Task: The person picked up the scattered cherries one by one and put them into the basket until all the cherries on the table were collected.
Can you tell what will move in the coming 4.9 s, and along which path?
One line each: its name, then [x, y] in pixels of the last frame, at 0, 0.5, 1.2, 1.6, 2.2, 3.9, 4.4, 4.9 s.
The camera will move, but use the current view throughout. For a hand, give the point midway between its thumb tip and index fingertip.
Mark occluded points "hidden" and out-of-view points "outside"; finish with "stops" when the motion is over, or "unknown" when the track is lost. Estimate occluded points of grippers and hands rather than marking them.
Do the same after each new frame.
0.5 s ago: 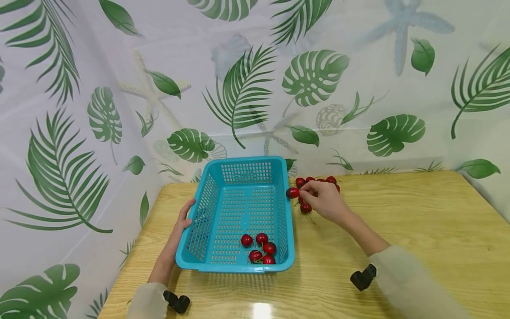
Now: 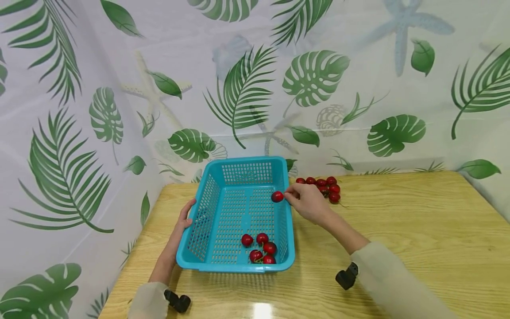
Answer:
red cherry: [277, 197] [275, 193] [252, 210] [239, 232] [241, 243] [247, 245] stops
right hand: [290, 193] [287, 190] [266, 204] [255, 223] [257, 234] [266, 235] [254, 224] [271, 207]

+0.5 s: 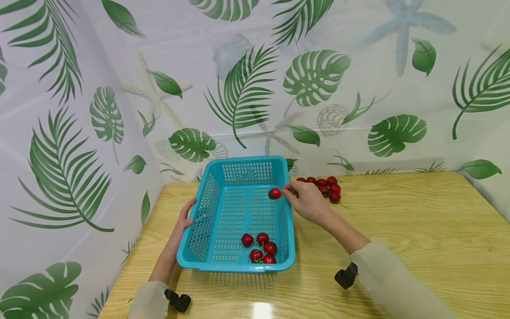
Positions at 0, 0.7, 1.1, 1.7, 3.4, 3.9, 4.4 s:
red cherry: [275, 193] [252, 209] [240, 232] [242, 243] [247, 245] stops
right hand: [288, 190] [267, 204] [255, 223] [257, 234] [266, 234] [255, 224] [272, 207]

